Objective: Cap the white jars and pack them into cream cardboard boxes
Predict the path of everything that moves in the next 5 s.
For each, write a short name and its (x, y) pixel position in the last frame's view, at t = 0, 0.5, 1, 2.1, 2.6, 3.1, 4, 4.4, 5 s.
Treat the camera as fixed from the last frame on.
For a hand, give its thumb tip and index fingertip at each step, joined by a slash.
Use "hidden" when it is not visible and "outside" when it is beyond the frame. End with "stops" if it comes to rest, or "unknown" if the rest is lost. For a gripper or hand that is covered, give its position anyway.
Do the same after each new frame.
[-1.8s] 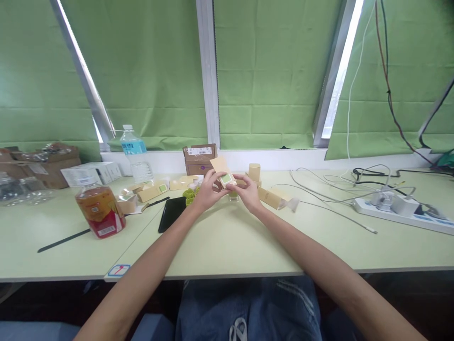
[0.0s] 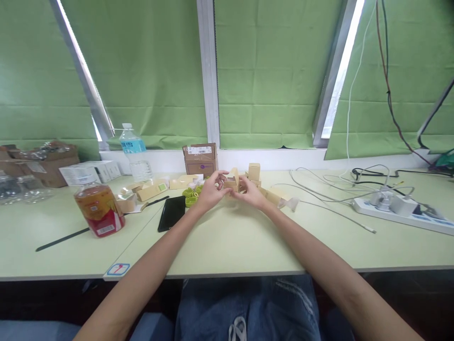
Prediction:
cream cardboard box with green label: (233, 180) (230, 190) (232, 196) stops
left hand: (233, 188)/(230, 176) (235, 195)/(231, 197) (238, 198)/(237, 194) (240, 206)/(235, 177) (240, 204)/(238, 188) (241, 198)/(231, 190) (239, 196)/(233, 188) stops
right hand: (231, 193)/(231, 180) (231, 201)/(231, 197) (235, 196)/(231, 185) (237, 188)/(233, 182) (236, 192)/(234, 191) (234, 180)/(235, 192) (231, 186)/(230, 186) (231, 187)/(231, 190) (232, 185)/(232, 181)

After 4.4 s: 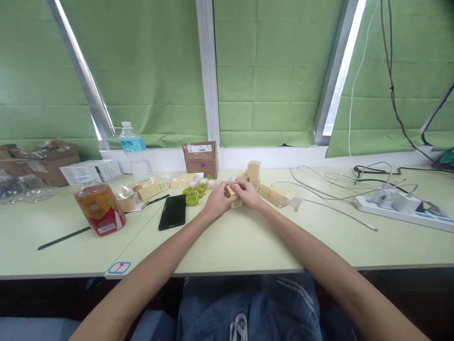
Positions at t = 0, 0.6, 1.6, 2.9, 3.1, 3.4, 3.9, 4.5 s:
cream cardboard box with green label: (233, 196) (234, 194) (240, 191) (242, 183) stops
green plastic cap: hidden hidden hidden (202, 190) (203, 191) (220, 196) (228, 194) (230, 195)
left hand: (239, 194)/(234, 189) (236, 193)/(231, 188) (240, 204)/(245, 200) (202, 204)/(197, 198) (200, 203)/(198, 200) (220, 196)/(216, 199) (233, 195)/(229, 199) (231, 191)/(226, 191)
right hand: (231, 185)/(231, 189) (232, 183)/(232, 180) (241, 187)/(243, 196) (228, 202)/(229, 207) (228, 203)/(229, 207) (226, 196)/(223, 196) (225, 194)/(229, 193) (227, 201)/(224, 191)

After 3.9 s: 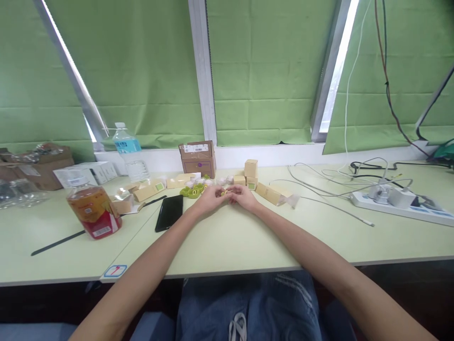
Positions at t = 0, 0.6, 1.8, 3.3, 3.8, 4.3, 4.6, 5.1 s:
left hand: (230, 195)/(227, 198) (228, 191)/(223, 190) (226, 194)/(230, 193) (224, 199)/(227, 203) (223, 200)/(227, 204) (225, 200)/(228, 204) (225, 198)/(228, 203) (224, 194)/(223, 186)
right hand: (222, 193)/(227, 192) (224, 201)/(221, 191) (227, 200)/(224, 194) (228, 203)/(229, 200) (228, 203)/(230, 201) (227, 203)/(230, 202) (226, 202)/(227, 200) (224, 205)/(223, 198)

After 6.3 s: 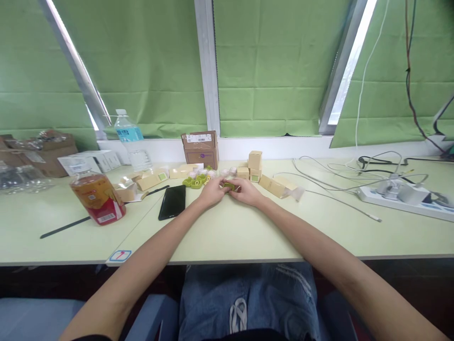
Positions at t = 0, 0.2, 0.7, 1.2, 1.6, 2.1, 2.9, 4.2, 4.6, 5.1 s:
green plastic cap: (231, 185) (230, 185) (231, 184) (231, 184) (231, 184) (231, 184) (234, 184) (237, 184) (240, 179) (237, 176)
left hand: (230, 188)/(230, 185) (228, 188)/(229, 185) (229, 187)/(231, 185) (230, 188)/(232, 187) (229, 187)/(231, 187) (227, 189)/(230, 186) (218, 181)/(221, 170) (216, 160)/(219, 168) (233, 176)/(221, 182) (228, 173)/(227, 168)
right hand: (231, 192)/(222, 184) (231, 192)/(222, 184) (234, 188)/(225, 184) (234, 188)/(232, 186) (235, 187)/(231, 186) (234, 188)/(231, 187) (237, 187)/(235, 187) (239, 180)/(236, 183) (241, 178)/(239, 177) (237, 170)/(238, 172)

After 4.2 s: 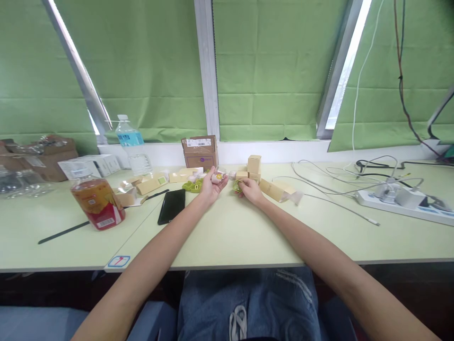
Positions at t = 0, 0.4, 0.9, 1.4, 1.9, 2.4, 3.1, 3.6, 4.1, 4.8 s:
green plastic cap: (237, 188) (240, 183) (237, 180) (237, 182) hidden hidden (227, 176) hidden hidden hidden
small white jar: (216, 178) (219, 180) (223, 176) (231, 178) (234, 178) (233, 178) (231, 176) (237, 175) (236, 177) (233, 179)
left hand: (216, 164)/(219, 172) (232, 180)/(221, 187) (228, 177)/(227, 173) (235, 183)/(230, 179) (235, 183)/(236, 176) (237, 183)/(234, 170) (236, 180)/(231, 174) (236, 176)/(235, 175) (235, 177)/(232, 179) (232, 179)/(229, 179)
right hand: (239, 184)/(236, 187) (240, 182)/(239, 181) (237, 174)/(237, 176) (235, 174)/(237, 177) (235, 174)/(235, 177) (234, 175)/(235, 174) (230, 174)/(233, 171) (231, 178)/(233, 173) (231, 182)/(231, 174) (231, 183)/(225, 177)

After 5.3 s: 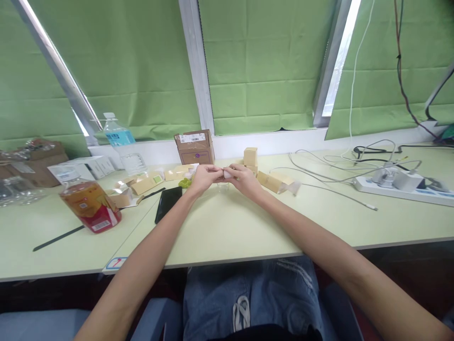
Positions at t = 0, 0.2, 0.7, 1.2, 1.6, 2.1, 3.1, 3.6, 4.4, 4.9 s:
left hand: (226, 172)/(224, 173) (228, 170)/(225, 173) (235, 176)/(230, 166) (233, 177)/(227, 166) (233, 174)/(226, 171) (232, 176)/(226, 174) (232, 177)/(228, 176) (236, 175)/(230, 173) (226, 166)/(228, 165) (226, 174)/(221, 164)
right hand: (226, 177)/(219, 171) (226, 177)/(219, 170) (227, 177)/(221, 170) (230, 170)/(226, 166) (230, 170)/(226, 174) (230, 172)/(228, 177) (233, 172)/(235, 181) (231, 168)/(229, 170) (225, 179)/(229, 165) (224, 180)/(223, 165)

